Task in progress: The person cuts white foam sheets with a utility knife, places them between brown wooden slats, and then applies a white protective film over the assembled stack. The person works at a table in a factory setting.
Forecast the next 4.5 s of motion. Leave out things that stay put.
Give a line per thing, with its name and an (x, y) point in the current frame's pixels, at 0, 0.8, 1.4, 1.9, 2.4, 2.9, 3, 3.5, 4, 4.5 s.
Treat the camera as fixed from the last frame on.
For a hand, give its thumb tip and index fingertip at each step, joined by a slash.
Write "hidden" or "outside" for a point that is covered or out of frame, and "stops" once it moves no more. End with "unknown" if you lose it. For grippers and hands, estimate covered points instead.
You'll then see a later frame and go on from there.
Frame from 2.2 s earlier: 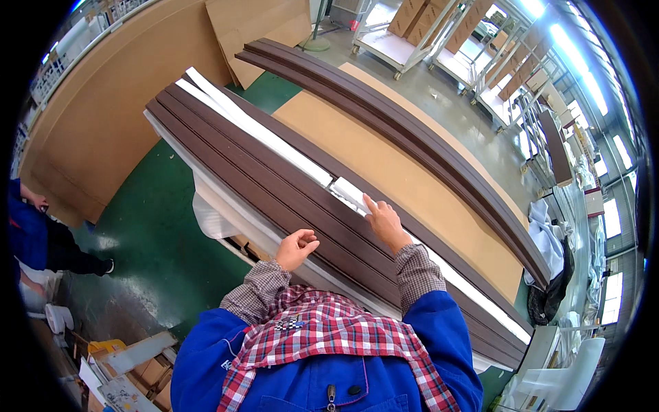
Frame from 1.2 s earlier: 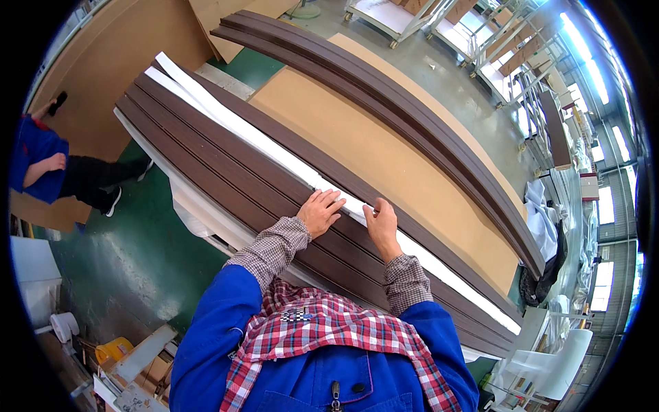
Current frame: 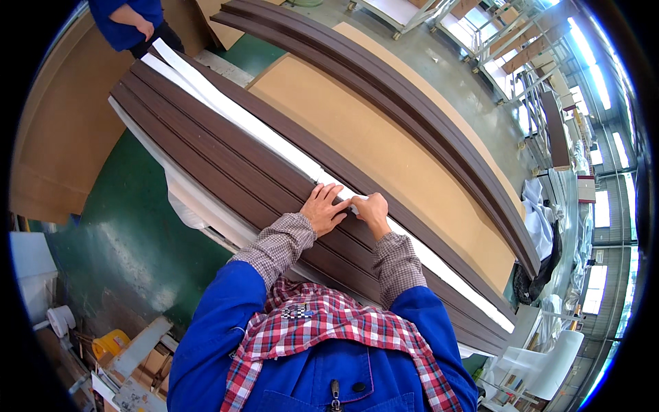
right hand: (355, 199)/(363, 208) (357, 201)/(358, 200) (370, 198)/(364, 197) (375, 200)/(368, 196) (375, 201)/(371, 190) (366, 196)/(367, 190) (362, 197)/(364, 191) (355, 194)/(360, 188) (362, 196)/(360, 189) (364, 203)/(361, 196)

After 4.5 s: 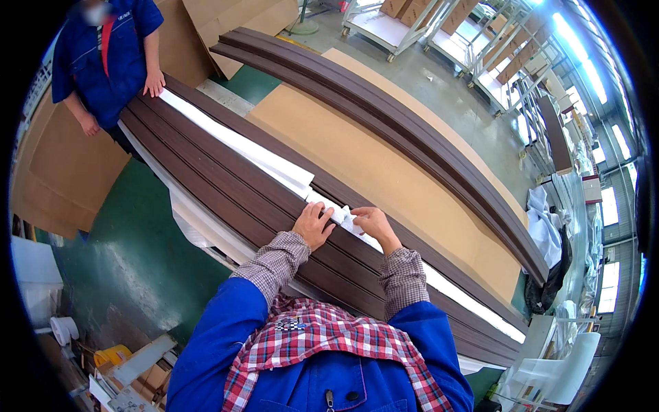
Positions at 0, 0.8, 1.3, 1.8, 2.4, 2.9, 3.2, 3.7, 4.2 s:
small white foam scrap: (351, 221) (344, 236) (343, 244) (352, 238) (355, 243) (352, 243) (350, 247) (347, 248) (350, 253)
right hand: (356, 219)/(353, 213) (344, 231)/(345, 221) (340, 236)/(343, 222) (350, 231)/(353, 214) (354, 235)/(351, 215) (349, 234)/(350, 214) (348, 238)/(346, 214) (345, 239)/(343, 215) (350, 246)/(356, 220)

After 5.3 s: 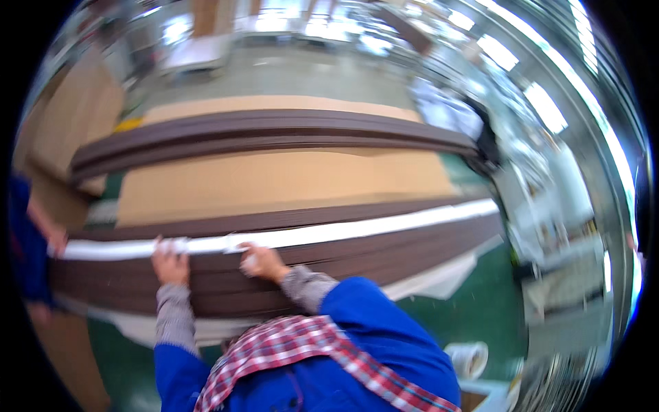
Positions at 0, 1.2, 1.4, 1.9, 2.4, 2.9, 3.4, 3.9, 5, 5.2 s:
small white foam scrap: (249, 264) (343, 326) (360, 354) (392, 374) (444, 375) (491, 338) (506, 312) (525, 297) (548, 274) (549, 271)
left hand: (185, 254)/(174, 241) (336, 328)/(333, 329) (354, 355)/(350, 353) (392, 373)/(386, 373) (450, 376)/(439, 375) (499, 336)/(492, 336) (516, 313)/(509, 311) (528, 295)/(523, 296) (549, 267)/(545, 272) (542, 263)/(539, 267)
right hand: (247, 264)/(242, 247) (351, 329)/(349, 319) (366, 361)/(359, 356) (394, 380)/(390, 377) (443, 379)/(440, 375) (487, 337)/(481, 338) (501, 311)/(496, 310) (526, 295)/(522, 295) (551, 274)/(548, 275) (550, 272)/(548, 272)

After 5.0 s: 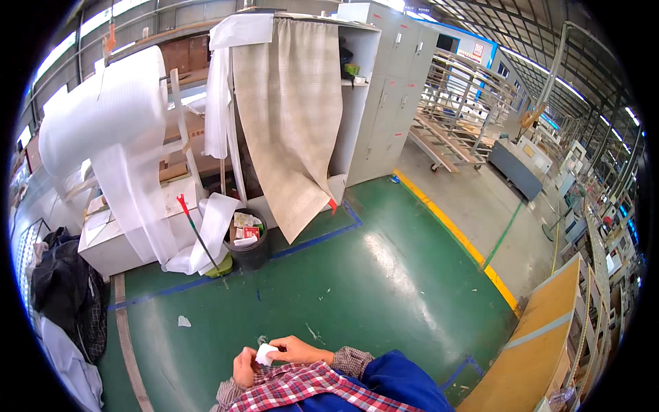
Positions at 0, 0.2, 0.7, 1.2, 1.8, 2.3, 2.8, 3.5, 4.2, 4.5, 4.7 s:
small white foam scrap: (266, 354) (251, 322) (247, 252) (253, 233) (250, 241) hidden hidden hidden hidden hidden hidden
left hand: (243, 349)/(258, 360) (228, 343)/(240, 353) (193, 318)/(197, 326) (228, 336)/(234, 343) (240, 328)/(248, 335) (199, 350)/(206, 354) unknown
right hand: (268, 354)/(268, 355) (253, 321)/(253, 323) (250, 251)/(247, 254) (252, 230)/(253, 235) (250, 240)/(254, 244) (202, 315)/(205, 312) (199, 371)/(199, 368) outside outside outside outside

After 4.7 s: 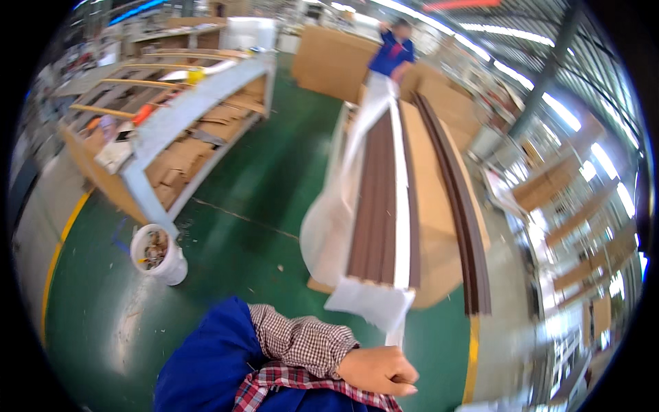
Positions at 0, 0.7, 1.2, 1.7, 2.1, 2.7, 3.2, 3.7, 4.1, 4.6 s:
large translucent white foam sheet: (332, 211) (332, 211) (339, 200) (344, 202) (341, 196) (354, 196) (379, 192) (382, 202) (387, 204) (385, 208)
left hand: (408, 390)/(386, 383) (352, 320)/(345, 322) (324, 324)/(319, 330) (314, 308)/(316, 319) (314, 282)/(329, 288) (346, 313)/(346, 310) (367, 342)/(368, 338) (371, 342)/(371, 329) (377, 343)/(378, 336) (367, 316)/(365, 313)
right hand: (351, 375)/(350, 376) (407, 292)/(400, 294) (396, 316)/(387, 317) (411, 348)/(406, 350) (408, 358)/(404, 359) (427, 330)/(426, 329) (380, 287)/(394, 277) (415, 291)/(412, 292) (415, 298)/(417, 298) (412, 309)/(408, 314)

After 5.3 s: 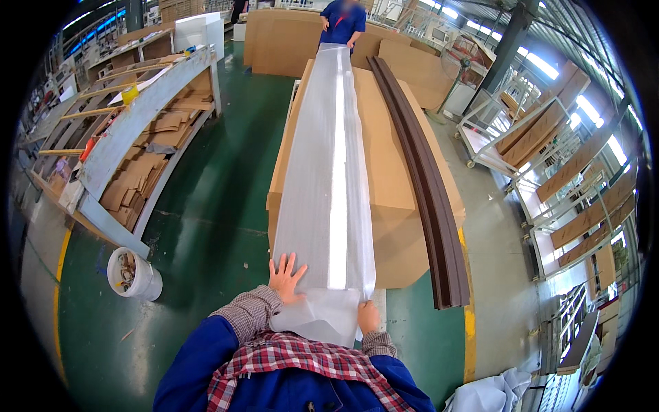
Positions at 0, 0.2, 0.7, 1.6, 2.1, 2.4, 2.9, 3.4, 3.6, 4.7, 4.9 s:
large translucent white foam sheet: (324, 185) (324, 185) (330, 170) (324, 158) (305, 155) (307, 154) (303, 148) (316, 171) (312, 166) (316, 168) (321, 164)
right hand: (363, 303)/(365, 307) (359, 301)/(362, 304) (347, 259)/(363, 244) (336, 254)/(343, 259) (304, 250)/(314, 248) (308, 252)/(317, 247) (309, 255)/(316, 247) (339, 252)/(351, 249) (341, 258)/(354, 254) (341, 262)/(358, 256) (344, 262)/(360, 258)

